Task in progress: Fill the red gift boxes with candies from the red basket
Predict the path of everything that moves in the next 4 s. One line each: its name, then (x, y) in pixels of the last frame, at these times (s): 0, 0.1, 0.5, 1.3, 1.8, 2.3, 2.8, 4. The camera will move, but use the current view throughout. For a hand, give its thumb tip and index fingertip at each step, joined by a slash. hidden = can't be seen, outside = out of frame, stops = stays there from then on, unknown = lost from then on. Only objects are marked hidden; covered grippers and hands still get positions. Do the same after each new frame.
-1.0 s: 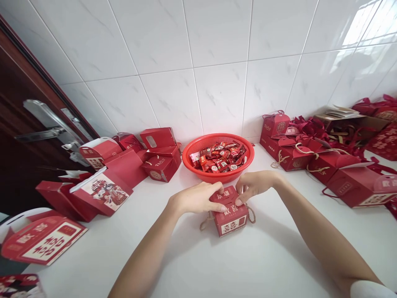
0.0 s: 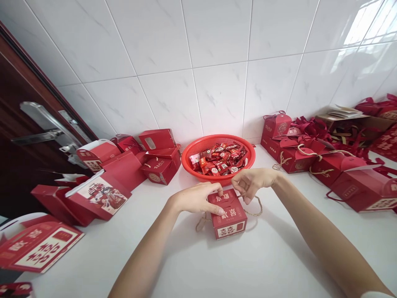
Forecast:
small red gift box with rope handles: (227, 214) (227, 216) (230, 213) (234, 196) (239, 203) (238, 204) (304, 181) (314, 173)
left hand: (225, 215)/(219, 200) (226, 215)/(220, 200) (230, 212)/(222, 196) (205, 167)/(203, 149) (236, 168)/(240, 151) (233, 175)/(235, 159) (211, 157)/(212, 152) (224, 170)/(226, 165)
right hand: (249, 208)/(244, 193) (248, 201)/(244, 186) (244, 177)/(250, 181) (257, 154)/(258, 161) (229, 174)/(238, 175) (233, 170)/(238, 180) (302, 154)/(308, 161) (301, 164)/(303, 159)

